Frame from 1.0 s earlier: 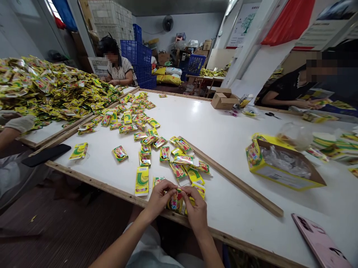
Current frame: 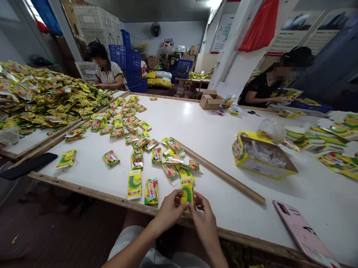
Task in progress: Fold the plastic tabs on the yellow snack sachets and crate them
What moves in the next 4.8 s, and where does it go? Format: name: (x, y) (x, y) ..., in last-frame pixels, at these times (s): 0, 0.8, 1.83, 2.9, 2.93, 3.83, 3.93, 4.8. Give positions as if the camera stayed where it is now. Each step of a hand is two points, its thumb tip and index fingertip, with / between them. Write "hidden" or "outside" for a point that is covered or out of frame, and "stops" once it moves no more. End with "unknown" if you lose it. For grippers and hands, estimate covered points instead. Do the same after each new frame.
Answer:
yellow snack sachet: (187, 194) (180, 200) (177, 198) hidden hidden hidden hidden hidden
yellow snack sachet: (152, 191) (152, 191) (152, 191) (158, 185) (158, 185) (168, 195) stops
left hand: (189, 203)/(188, 193) (179, 195)/(178, 183) (178, 185)/(180, 184) (159, 189)/(158, 179) (160, 188)/(159, 179) (168, 186)/(169, 181) (169, 187)/(171, 185) (169, 185)/(170, 184)
right hand: (190, 202)/(191, 193) (187, 193)/(188, 187) (183, 186)/(182, 184) unknown

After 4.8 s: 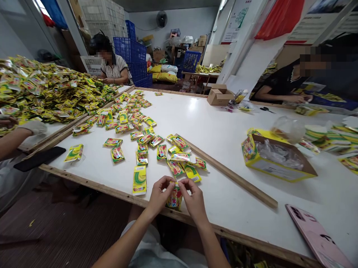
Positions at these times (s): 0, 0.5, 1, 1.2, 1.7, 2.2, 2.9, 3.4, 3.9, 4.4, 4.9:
yellow snack sachet: (175, 195) (182, 200) hidden hidden hidden hidden hidden hidden hidden hidden hidden
yellow snack sachet: (139, 180) (139, 180) (154, 178) (172, 191) (180, 196) (180, 198) (181, 197) (184, 202) hidden hidden hidden
yellow snack sachet: (181, 157) (181, 157) (181, 157) (181, 157) (181, 157) (181, 157) (181, 157) (181, 157) (188, 157) (185, 189) (184, 200)
left hand: (175, 183)/(175, 183) (169, 187)/(171, 180) (155, 183)/(153, 173) (174, 194)/(172, 185) (177, 191)/(174, 181) (177, 191)/(180, 184) (181, 184)/(182, 183) (181, 188)/(184, 189) (185, 162)/(188, 148) (187, 200)/(181, 177) (183, 190)/(185, 185)
right hand: (179, 182)/(179, 184) (192, 194)/(189, 191) unknown

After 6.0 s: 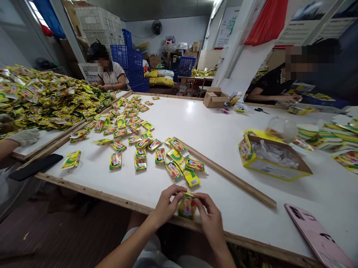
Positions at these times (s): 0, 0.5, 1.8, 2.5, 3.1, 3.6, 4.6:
yellow snack sachet: (174, 171) (176, 177) (181, 203) (181, 203) (182, 208) hidden hidden
yellow snack sachet: (160, 156) (160, 156) (160, 156) (160, 156) (160, 156) (161, 154) (179, 202)
left hand: (182, 192)/(187, 190) (171, 180)/(184, 169) (179, 194)/(180, 188) (182, 189)/(182, 188) (181, 194)/(185, 193) (164, 161)/(160, 152) (180, 191)/(184, 189)
right hand: (197, 199)/(194, 197) (245, 233)/(242, 230) (189, 192)/(189, 186) (186, 191)/(185, 188) (191, 198)/(189, 196) unknown

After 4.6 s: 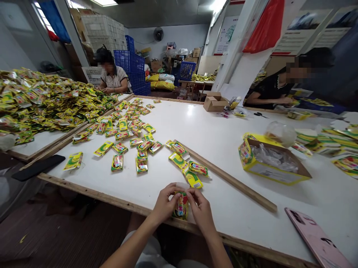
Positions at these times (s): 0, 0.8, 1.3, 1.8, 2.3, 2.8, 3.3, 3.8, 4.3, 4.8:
yellow snack sachet: (197, 168) (197, 168) (197, 168) (197, 168) (197, 169) (181, 199) (181, 204) (182, 204) stops
left hand: (181, 194)/(185, 192) (182, 190)/(182, 191) (183, 197)/(183, 194) (184, 200)/(185, 196) (179, 196)/(181, 191) (181, 198)/(179, 185) (182, 198)/(185, 194) (181, 196)/(182, 186) (184, 193)/(185, 192) (183, 197)/(185, 195)
right hand: (187, 193)/(186, 192) (186, 191)/(185, 191) (184, 198)/(183, 195) (261, 229)/(261, 226) (203, 173)/(206, 176) (194, 198)/(193, 200) (191, 196)/(188, 193) (192, 195)/(194, 184) (189, 195)/(188, 194) (189, 199)/(188, 197)

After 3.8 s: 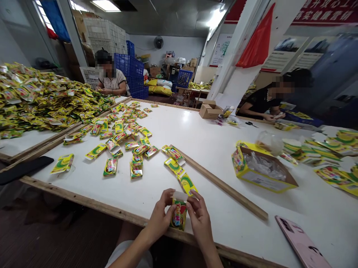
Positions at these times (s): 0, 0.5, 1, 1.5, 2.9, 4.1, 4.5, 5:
yellow snack sachet: (187, 184) (187, 184) (187, 184) (187, 184) (168, 196) (173, 194) (176, 204) (176, 211)
left hand: (177, 203)/(178, 193) (180, 201)/(180, 199) (179, 205)/(180, 203) (178, 205)/(180, 203) (169, 195)/(163, 187) (171, 199)/(164, 183) (175, 203)/(172, 189) (177, 205)/(176, 197)
right hand: (188, 202)/(190, 191) (184, 202)/(184, 201) (185, 207)/(183, 204) unknown

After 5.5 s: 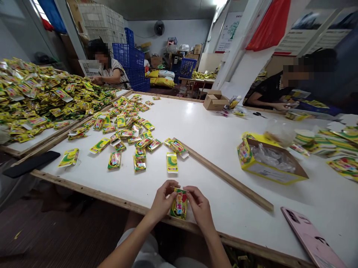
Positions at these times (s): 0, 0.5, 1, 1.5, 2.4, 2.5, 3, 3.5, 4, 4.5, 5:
yellow snack sachet: (180, 203) (180, 202) (202, 213) hidden hidden hidden hidden hidden hidden hidden hidden
yellow snack sachet: (140, 153) (140, 153) (140, 153) (144, 156) (178, 199) (173, 206) (177, 213) (177, 214) (175, 211) (174, 213) (171, 212)
left hand: (179, 192)/(178, 185) (180, 188)/(181, 187) (168, 182)/(167, 175) (148, 161)/(142, 155) (171, 185)/(165, 178) (172, 186)/(167, 180) (178, 198)/(175, 185) (176, 200)/(174, 189) (174, 197)/(174, 186) (173, 194)/(174, 185) (164, 187)/(173, 183)
right hand: (186, 192)/(184, 188) (186, 189)/(185, 189) (210, 203)/(207, 202) unknown

